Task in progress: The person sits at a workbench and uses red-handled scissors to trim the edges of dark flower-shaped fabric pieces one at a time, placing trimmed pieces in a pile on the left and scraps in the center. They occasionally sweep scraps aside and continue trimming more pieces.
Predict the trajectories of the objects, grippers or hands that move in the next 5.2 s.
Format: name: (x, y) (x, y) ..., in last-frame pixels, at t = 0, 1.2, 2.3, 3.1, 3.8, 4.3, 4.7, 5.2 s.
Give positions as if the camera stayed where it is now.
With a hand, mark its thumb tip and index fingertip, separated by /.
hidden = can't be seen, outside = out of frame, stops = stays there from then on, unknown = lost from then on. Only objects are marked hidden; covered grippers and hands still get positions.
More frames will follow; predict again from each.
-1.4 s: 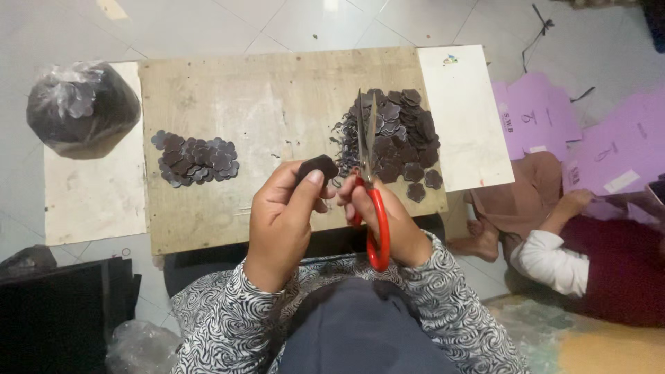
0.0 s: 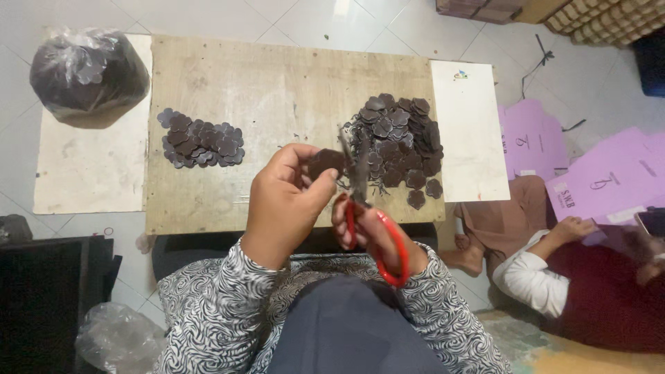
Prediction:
red-handled scissors: (359, 201) (361, 203) (365, 200) (368, 201) (374, 200) stops
dark flower-shaped fabric piece: (327, 164) (345, 159) (344, 157) (351, 163) (357, 170) (360, 169) (365, 171) (367, 170)
left hand: (333, 171)/(327, 161) (347, 167)/(344, 155) (347, 166)/(335, 144) (354, 171)/(344, 153) (358, 174)/(358, 170) (361, 173)/(362, 170) (365, 175)/(363, 177) (367, 174)/(363, 178)
right hand: (365, 211)/(336, 220) (363, 219)/(338, 224) (368, 217)/(359, 231) (375, 221)/(353, 230) (387, 220)/(360, 236) (394, 220)/(358, 233) (389, 216)/(360, 234) (379, 211)/(361, 225)

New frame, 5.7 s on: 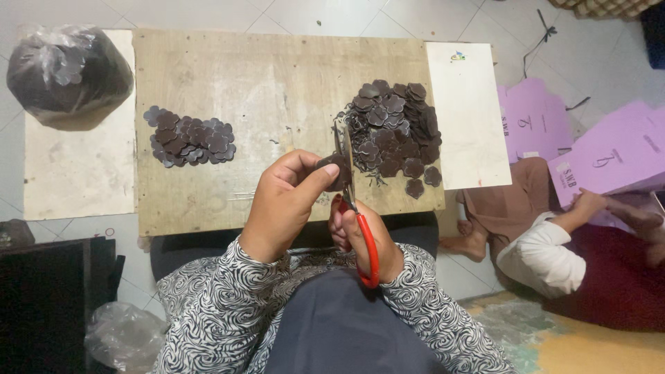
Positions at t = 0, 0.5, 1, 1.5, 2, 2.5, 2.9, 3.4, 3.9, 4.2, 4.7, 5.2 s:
dark flower-shaped fabric piece: (332, 172) (325, 169) (316, 165) (320, 169) (322, 170) (318, 165) (317, 163) (325, 158) (328, 160) (327, 159) (323, 156) (328, 162)
left hand: (330, 171)/(330, 171) (324, 166)/(325, 166) (318, 163)/(317, 163) (323, 166)/(322, 169) (327, 166)/(324, 170) (323, 166)/(326, 168) (323, 166)/(326, 168) (328, 165)/(332, 166) (332, 165)/(332, 174) (331, 163)/(332, 170) (328, 160)/(329, 168) (331, 168)/(330, 175)

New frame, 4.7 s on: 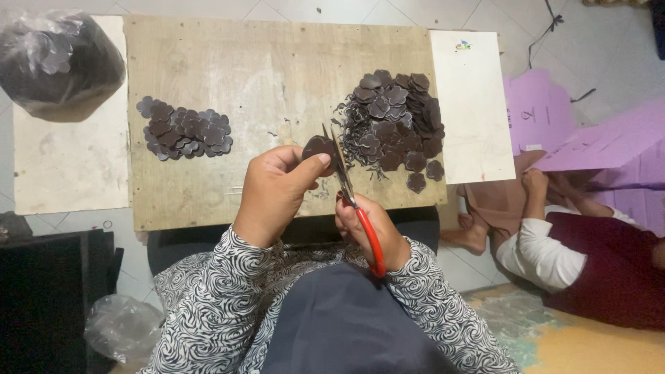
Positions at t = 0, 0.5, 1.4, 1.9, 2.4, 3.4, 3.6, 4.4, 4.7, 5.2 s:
red-handled scissors: (348, 191) (346, 197) (347, 196) (346, 200) (348, 198) (352, 201) (354, 200) (356, 203) (355, 203) (356, 191)
dark flower-shaped fabric piece: (319, 154) (324, 160) (322, 158) (325, 163) (326, 161) (335, 171) (337, 170) (343, 181) (340, 176) (340, 170)
left hand: (323, 158)/(325, 166) (326, 166)/(327, 173) (325, 163)/(323, 174) (325, 170)/(326, 174) (326, 169)/(328, 173) (335, 177)/(334, 175) (336, 177)/(337, 174) (345, 184)/(342, 188) (341, 179)/(342, 182) (344, 176)/(339, 176)
right hand: (345, 207)/(340, 220) (348, 218)/(342, 226) (347, 214)/(344, 225) (349, 221)/(340, 228) (351, 216)/(344, 229) (358, 224)/(341, 230) (359, 219)/(344, 227) (364, 222)/(337, 231) (361, 219)/(342, 228) (357, 210)/(347, 221)

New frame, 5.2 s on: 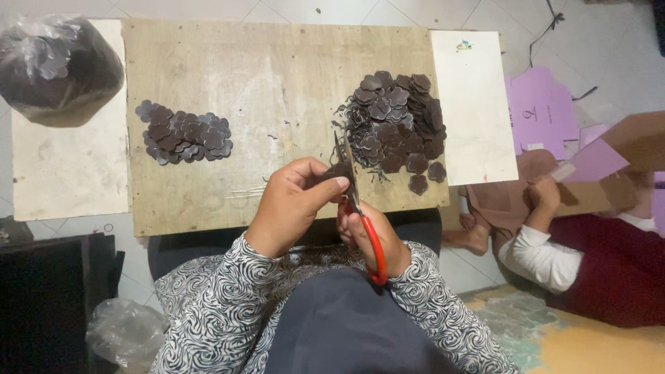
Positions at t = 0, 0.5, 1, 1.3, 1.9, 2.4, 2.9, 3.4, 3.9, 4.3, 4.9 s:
red-handled scissors: (352, 197) (354, 194) (354, 196) (348, 203) (348, 202) (347, 199) (346, 203) (341, 206) (342, 204) (343, 202) (350, 195)
dark flower-shaped fabric piece: (337, 177) (332, 171) (321, 166) (321, 171) (325, 170) (322, 169) (310, 166) (314, 167) (317, 167) (318, 165) (328, 159)
left hand: (341, 182)/(335, 183) (332, 175)/(334, 172) (325, 170)/(327, 170) (326, 174)/(328, 177) (330, 173)/(330, 180) (328, 172)/(330, 178) (317, 171)/(320, 170) (320, 176)/(319, 180) (322, 176)/(322, 180) (324, 173)/(323, 178) (331, 170)/(332, 174)
right hand: (354, 216)/(344, 227) (355, 212)/(350, 227) (356, 210)/(346, 227) (352, 220)/(335, 228) (350, 215)/(340, 229) (353, 212)/(346, 233) (346, 219)/(338, 229) (343, 227)/(334, 232) (344, 219)/(337, 234) (345, 218)/(339, 235) (353, 211)/(344, 230)

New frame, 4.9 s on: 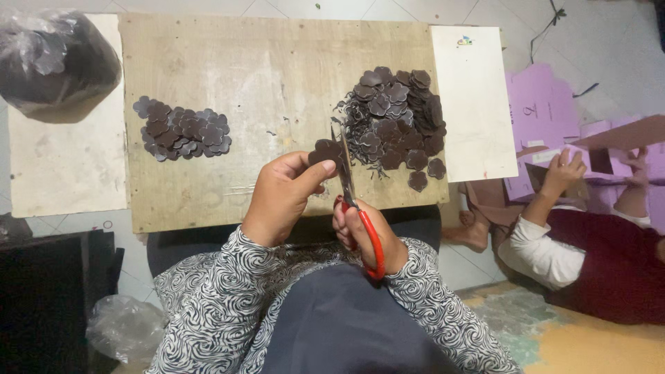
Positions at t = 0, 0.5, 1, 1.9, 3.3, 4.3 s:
dark flower-shaped fabric piece: (326, 156) (322, 162) (320, 160) (324, 165) (330, 171) (339, 176)
left hand: (329, 166)/(330, 171) (325, 171)/(323, 178) (321, 169)/(321, 176) (321, 172)/(320, 179) (331, 179)/(330, 177) (334, 179)/(336, 184)
right hand: (351, 208)/(342, 227) (348, 215)/(341, 227) (347, 214)/(343, 227) (343, 218)/(339, 228) (350, 220)/(332, 225) (356, 215)/(331, 217)

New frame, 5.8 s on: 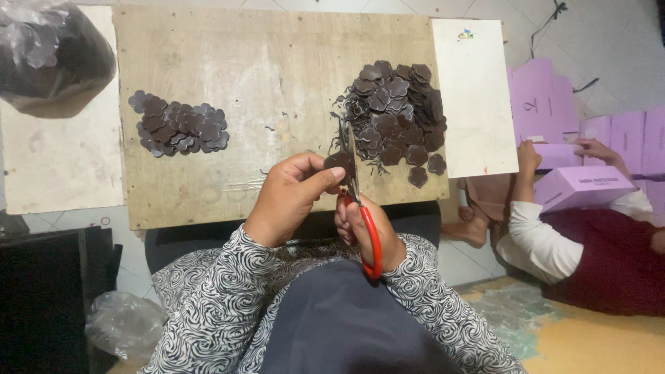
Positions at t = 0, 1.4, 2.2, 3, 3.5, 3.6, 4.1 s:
dark flower-shaped fabric piece: (339, 166) (324, 164) (324, 166) (328, 167) (329, 168) (327, 166) (318, 159)
left hand: (337, 172)/(334, 178) (320, 161)/(321, 166) (323, 164)/(324, 167) (323, 165)/(323, 167) (327, 167)/(326, 169) stops

